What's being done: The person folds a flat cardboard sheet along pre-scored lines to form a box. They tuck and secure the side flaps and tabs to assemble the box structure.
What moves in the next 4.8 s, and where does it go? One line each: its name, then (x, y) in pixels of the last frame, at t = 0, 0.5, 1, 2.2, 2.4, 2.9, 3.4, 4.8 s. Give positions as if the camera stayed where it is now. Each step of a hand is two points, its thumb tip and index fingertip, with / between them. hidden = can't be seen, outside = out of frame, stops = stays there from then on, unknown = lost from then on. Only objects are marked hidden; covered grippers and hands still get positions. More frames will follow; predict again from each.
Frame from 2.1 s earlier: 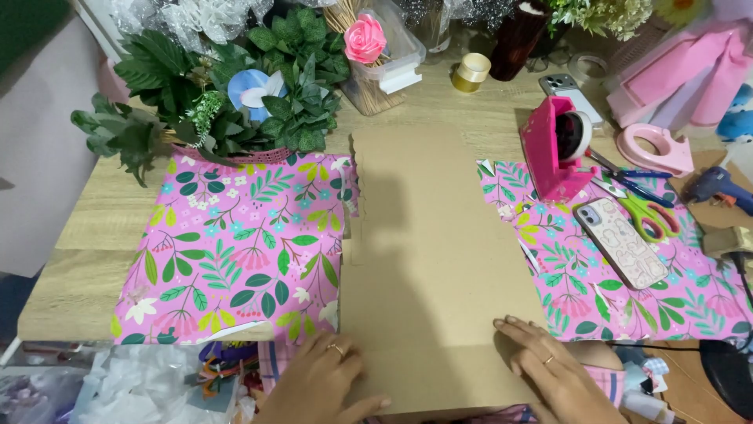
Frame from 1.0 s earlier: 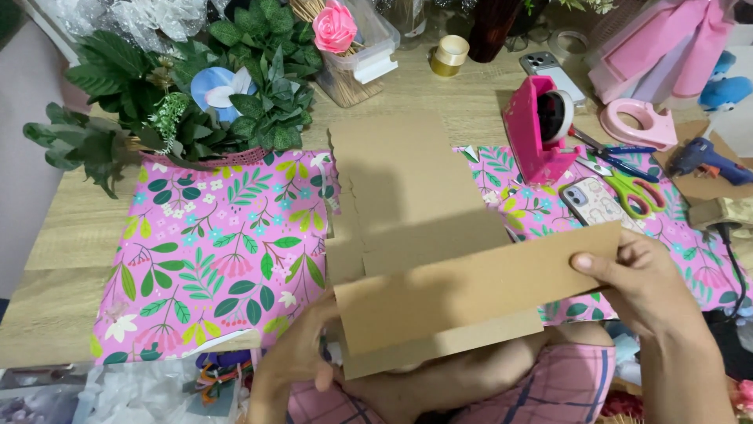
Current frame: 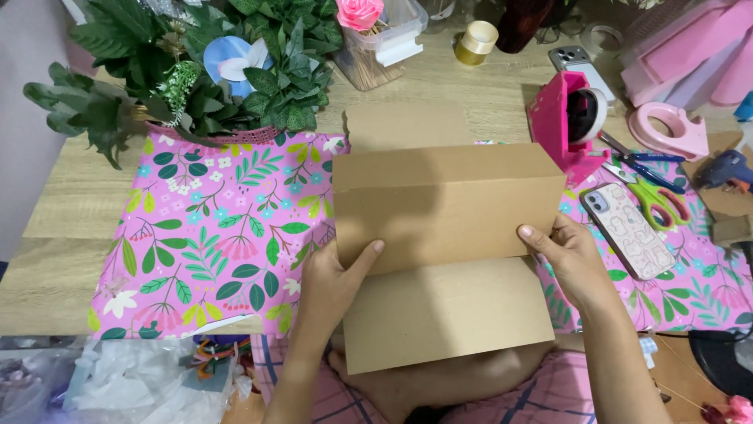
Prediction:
brown cardboard box blank with scalloped edges: (445, 253) (438, 266) (432, 264) (430, 261) (432, 259) (431, 260) (431, 262) (449, 263)
left hand: (377, 246)/(370, 231) (378, 249)/(341, 234) (412, 247)/(403, 219) (381, 218)/(394, 200) (385, 217)/(393, 200) (390, 225)/(387, 203) (403, 241)/(393, 207) (339, 276)/(366, 292)
right hand: (526, 230)/(520, 215) (503, 233)/(534, 192) (498, 242)/(486, 218) (376, 309)/(395, 268) (365, 313)/(377, 273) (439, 299)/(428, 273) (488, 294)/(486, 263) (580, 279)/(523, 297)

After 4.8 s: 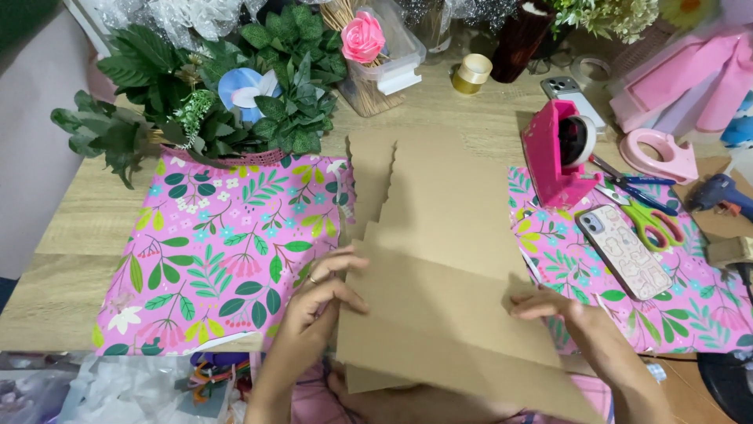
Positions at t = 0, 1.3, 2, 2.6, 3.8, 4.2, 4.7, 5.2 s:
brown cardboard box blank with scalloped edges: (447, 283) (452, 280) (446, 292) (404, 311) (401, 297) (399, 304) (397, 309) (394, 308)
left hand: (339, 294)/(365, 311) (441, 356)/(433, 309) (467, 364)/(471, 310) (436, 294)/(451, 272) (456, 268)/(454, 229) stops
right hand: (575, 299)/(521, 318) (572, 282)/(578, 290) (556, 328)/(556, 326) (482, 342)/(473, 302) (464, 308)/(470, 254) (464, 279)/(459, 236) (492, 328)/(483, 281) (506, 362)/(497, 310)

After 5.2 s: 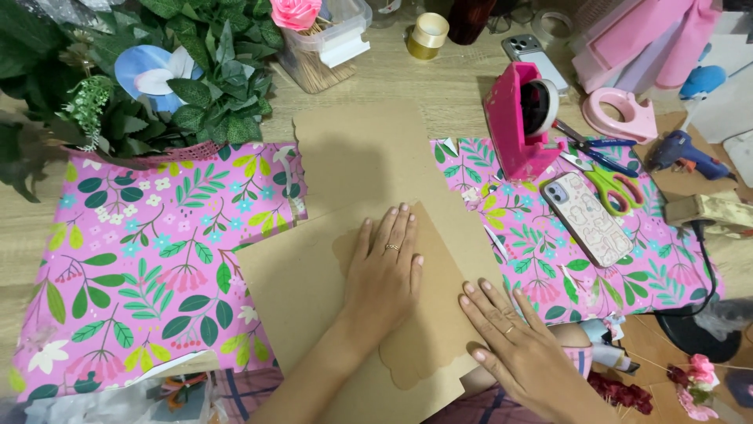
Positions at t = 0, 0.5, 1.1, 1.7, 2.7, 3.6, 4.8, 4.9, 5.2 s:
brown cardboard box blank with scalloped edges: (355, 306) (360, 304) (353, 314) (339, 316) (337, 299) (324, 298) (330, 282) (329, 280) (330, 265)
left hand: (417, 257)/(414, 216) (403, 249)/(399, 206) (255, 272)/(246, 281) (207, 316)/(199, 327) (442, 292)/(441, 249) (447, 283)/(441, 232) (455, 265)/(428, 195) (456, 265)/(427, 195) (436, 238)/(428, 196)
right hand: (475, 349)/(463, 298) (476, 367)/(469, 315) (418, 384)/(424, 310) (496, 304)/(476, 273) (479, 275)/(490, 251) (449, 247)/(461, 200) (468, 341)/(470, 289) (470, 334)/(469, 282) (461, 294)/(450, 248)

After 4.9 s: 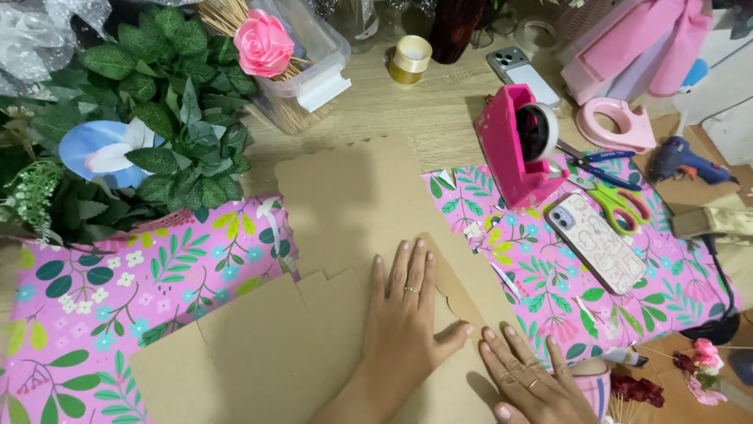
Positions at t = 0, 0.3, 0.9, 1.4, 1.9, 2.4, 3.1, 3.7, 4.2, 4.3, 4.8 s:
brown cardboard box blank with scalloped edges: (332, 359) (331, 341) (331, 343) (323, 394) (349, 375) (356, 367) (359, 383) (352, 401) (347, 401) (347, 401) (344, 414)
left hand: (469, 327)/(431, 253) (445, 298)/(431, 252) (435, 289)/(426, 241) (426, 302)/(423, 264) (432, 313)/(408, 268) (439, 270)/(418, 237) (419, 302)/(415, 265) (416, 327)/(409, 296) (410, 324)/(409, 300) (408, 324)/(410, 304) (400, 341)/(413, 342)
right hand: (492, 405)/(485, 346) (478, 359)/(461, 308) (432, 286)/(419, 239) (463, 354)/(464, 296) (449, 269)/(445, 238) (465, 259)/(456, 246) (466, 283)/(447, 268) (484, 309)/(451, 295) (463, 320)/(453, 298) (464, 320)/(460, 307) (487, 350)/(444, 329)

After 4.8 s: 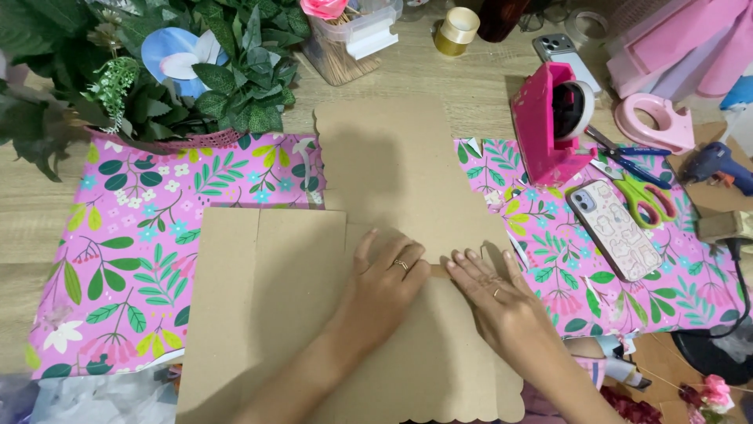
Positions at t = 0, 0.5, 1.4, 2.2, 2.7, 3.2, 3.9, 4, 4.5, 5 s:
brown cardboard box blank with scalloped edges: (347, 324) (344, 322) (349, 325) (342, 321) (342, 317) (342, 315) (337, 312) (337, 312) (336, 317) (340, 320)
left hand: (408, 268)/(420, 271) (436, 312)/(431, 263) (465, 273)/(454, 271) (464, 255)/(463, 248) (467, 254)/(464, 261) (462, 249)/(464, 257) (464, 258)/(456, 266) (468, 256)/(457, 265) (460, 258)/(453, 255) (463, 254)/(453, 265)
right hand: (488, 295)/(450, 266) (459, 300)/(439, 264) (496, 280)/(502, 252) (498, 270)/(494, 251) (497, 277)/(487, 268) (502, 278)/(494, 275) (483, 278)/(482, 276) (483, 277)/(482, 276) (481, 277)/(481, 276) (485, 271)/(484, 273)

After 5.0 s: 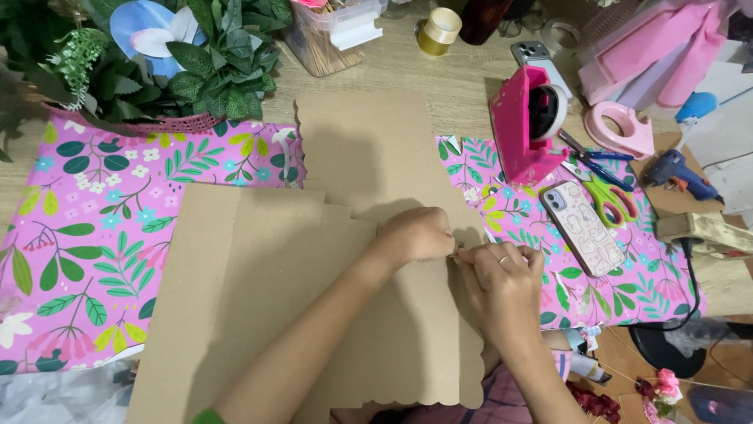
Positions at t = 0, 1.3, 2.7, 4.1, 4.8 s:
brown cardboard box blank with scalloped edges: (318, 306) (320, 300) (318, 298) (334, 277) (279, 287)
left hand: (442, 241)/(432, 251) (436, 251)/(452, 242) (442, 248)/(438, 243) (499, 276)/(493, 283) (394, 395)/(385, 405)
right hand: (463, 258)/(462, 260) (461, 260)/(457, 257) (461, 250)/(459, 245) (494, 284)/(492, 291) (407, 368)/(409, 369)

